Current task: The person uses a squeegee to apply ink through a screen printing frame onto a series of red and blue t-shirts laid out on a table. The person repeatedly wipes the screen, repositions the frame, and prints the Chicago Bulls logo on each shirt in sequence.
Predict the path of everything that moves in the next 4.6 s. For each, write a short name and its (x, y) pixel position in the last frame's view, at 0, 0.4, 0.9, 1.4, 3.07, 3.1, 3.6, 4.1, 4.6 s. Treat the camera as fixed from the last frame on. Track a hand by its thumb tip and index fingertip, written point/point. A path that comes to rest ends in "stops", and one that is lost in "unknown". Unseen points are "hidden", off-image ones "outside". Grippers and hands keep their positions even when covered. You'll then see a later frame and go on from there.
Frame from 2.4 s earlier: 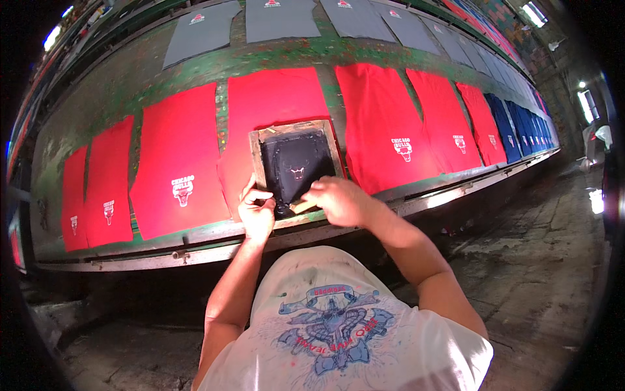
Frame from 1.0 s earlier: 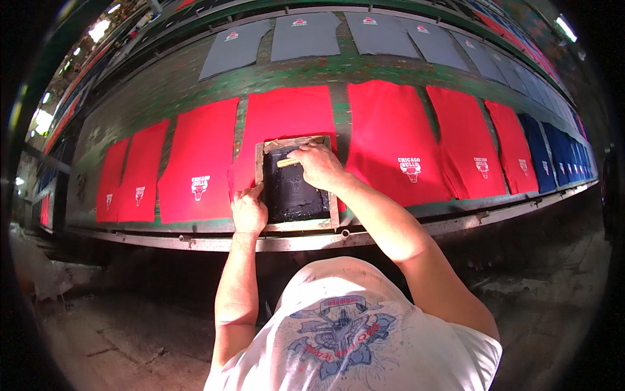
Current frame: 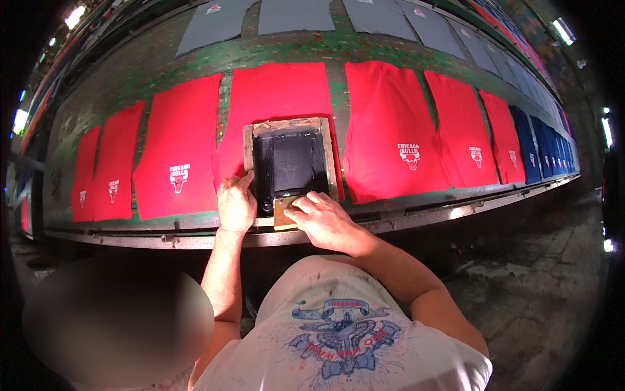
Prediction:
wooden screen printing frame: (290, 172) (290, 171) (289, 170) (290, 168) (337, 164) (347, 160) (404, 163) stops
small wooden squeegee: (290, 212) (289, 212) (294, 211) (297, 213) (359, 221) (366, 217) (410, 200) stops
left hand: (244, 193)/(249, 174) (253, 190)/(249, 173) (253, 194)/(250, 169) (253, 195)/(254, 178) (311, 214)/(293, 198) (319, 207)/(305, 190) (371, 183)/(371, 172) (368, 182)/(370, 176) (367, 183)/(369, 178)
right hand: (304, 226)/(290, 212) (300, 237)/(292, 213) (328, 211)/(329, 192) (327, 208)/(330, 186) (436, 172)/(424, 157) (438, 186)/(426, 168) (440, 195)/(438, 176) stops

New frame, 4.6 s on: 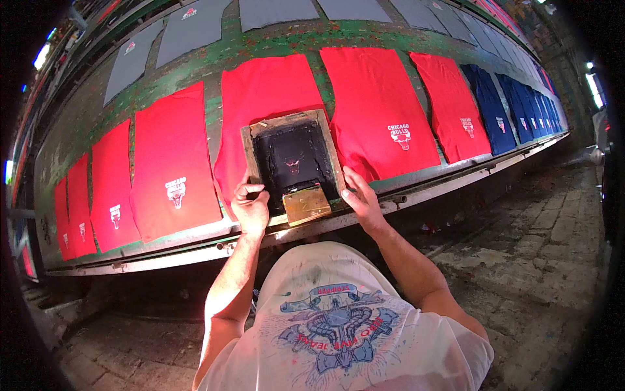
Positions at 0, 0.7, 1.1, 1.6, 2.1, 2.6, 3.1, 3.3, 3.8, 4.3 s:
wooden screen printing frame: (294, 167) (292, 168) (292, 169) (293, 167) (214, 169) (150, 301) (155, 303) (150, 296) (153, 297) (155, 286)
small wooden squeegee: (306, 204) (305, 206) (305, 206) (307, 208) (240, 219) (188, 322) (193, 324) (186, 319) (191, 321) (196, 316)
left hand: (264, 193)/(262, 189) (264, 197)/(260, 192) (263, 196)/(260, 191) (264, 197)/(263, 194) (193, 220)/(178, 215) (170, 353)/(162, 351) (178, 348)/(169, 350) (170, 341)/(161, 344) (173, 341)/(163, 346) (170, 333)/(159, 335)
right hand: (342, 192)/(343, 169) (324, 215)/(319, 196) (322, 226)/(313, 207) (332, 199)/(338, 172) (309, 137)/(305, 120) (277, 82)/(281, 74) (275, 75)/(275, 69) (273, 76)/(275, 70) (275, 74)/(275, 68) (269, 107)/(266, 91)

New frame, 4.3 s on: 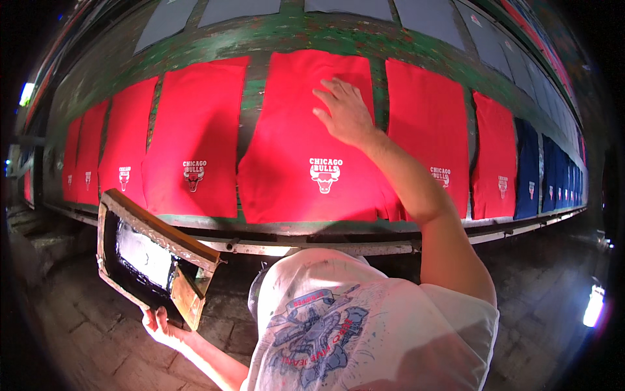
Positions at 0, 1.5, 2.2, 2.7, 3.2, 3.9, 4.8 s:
wooden screen printing frame: (152, 259) (325, 182) stops
small wooden squeegee: (187, 297) (326, 224) stops
left hand: (159, 308)/(146, 308) (286, 201)/(286, 188) (287, 204)/(286, 197) (288, 203)/(286, 198) (289, 202)/(287, 199) (287, 202)/(285, 200) (286, 205)/(285, 204)
right hand: (317, 109)/(318, 90) (365, 213)/(371, 193) stops

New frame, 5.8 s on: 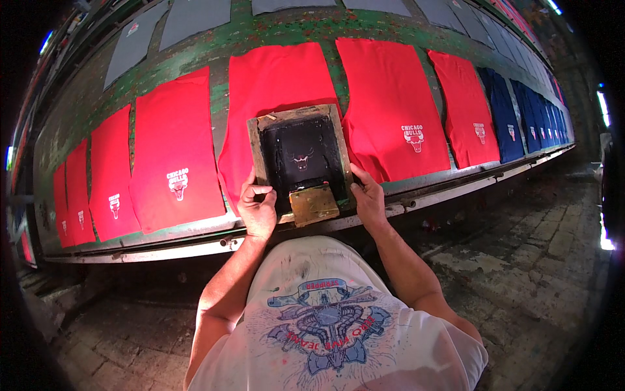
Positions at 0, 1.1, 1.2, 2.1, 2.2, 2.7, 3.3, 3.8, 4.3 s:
small wooden squeegee: (313, 205) (309, 199) (309, 197) (308, 200) (305, 179) (305, 189) (294, 205) (293, 207) (309, 212)
left hand: (272, 192)/(271, 192) (274, 191)/(271, 192) (275, 191)/(272, 191) (275, 191)/(274, 191) (275, 190)/(274, 191) (279, 190)/(279, 189) (262, 191)/(245, 168) (261, 190)/(243, 169) (270, 197)/(263, 178)
right hand: (351, 185)/(350, 166) (326, 216)/(309, 201) (327, 212)/(309, 197) (328, 202)/(308, 195) (326, 178)/(308, 173) (321, 201)/(302, 190) (354, 189)/(348, 171) (338, 132)/(332, 110) (296, 90)/(306, 95)

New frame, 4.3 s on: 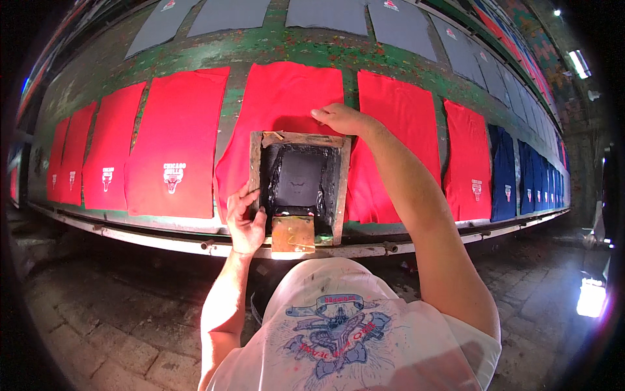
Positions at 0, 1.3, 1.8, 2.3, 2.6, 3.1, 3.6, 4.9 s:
wooden screen printing frame: (298, 190) (403, 184) (402, 190) stops
small wooden squeegee: (293, 236) (401, 228) (399, 230) (399, 227) (398, 226) (396, 226) (397, 227) (410, 222)
left hand: (259, 212)/(256, 193) (370, 205)/(372, 185) (372, 208)/(372, 205) stops
right hand: (309, 113)/(317, 119) (437, 216)/(432, 201) (429, 221)/(429, 204) (430, 221)/(429, 202) (428, 221)/(428, 202) (426, 219)/(427, 202) (428, 221)/(433, 205) (418, 231)/(414, 219)

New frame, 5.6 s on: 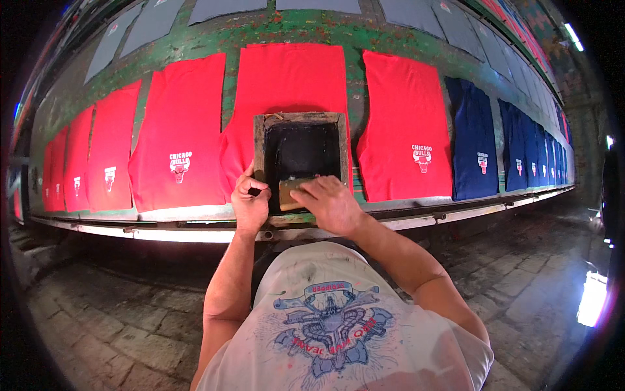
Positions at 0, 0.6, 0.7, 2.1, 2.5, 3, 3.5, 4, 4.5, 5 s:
wooden screen printing frame: (302, 169) (301, 165) (301, 165) (200, 194) (211, 193) (302, 159) (416, 154) (416, 162) stops
small wooden squeegee: (298, 194) (298, 171) (298, 189) (210, 251) (219, 249) (299, 222) (417, 198) (419, 201) (416, 200) (413, 199)
left hand: (267, 190)/(265, 187) (267, 185)/(266, 183) (267, 186)/(266, 183) (166, 227)/(164, 224) (176, 224)/(173, 221) (244, 195)/(242, 182) (379, 176)/(382, 170) (387, 182)/(389, 177) stops
right hand: (314, 202)/(296, 189) (315, 183)/(296, 169) (312, 202)/(295, 187) (264, 255)/(245, 228) (272, 257)/(255, 229) (359, 232)/(352, 200) (453, 195)/(445, 180) (452, 199)/(446, 184) (446, 201)/(443, 184) (441, 205)/(441, 188)

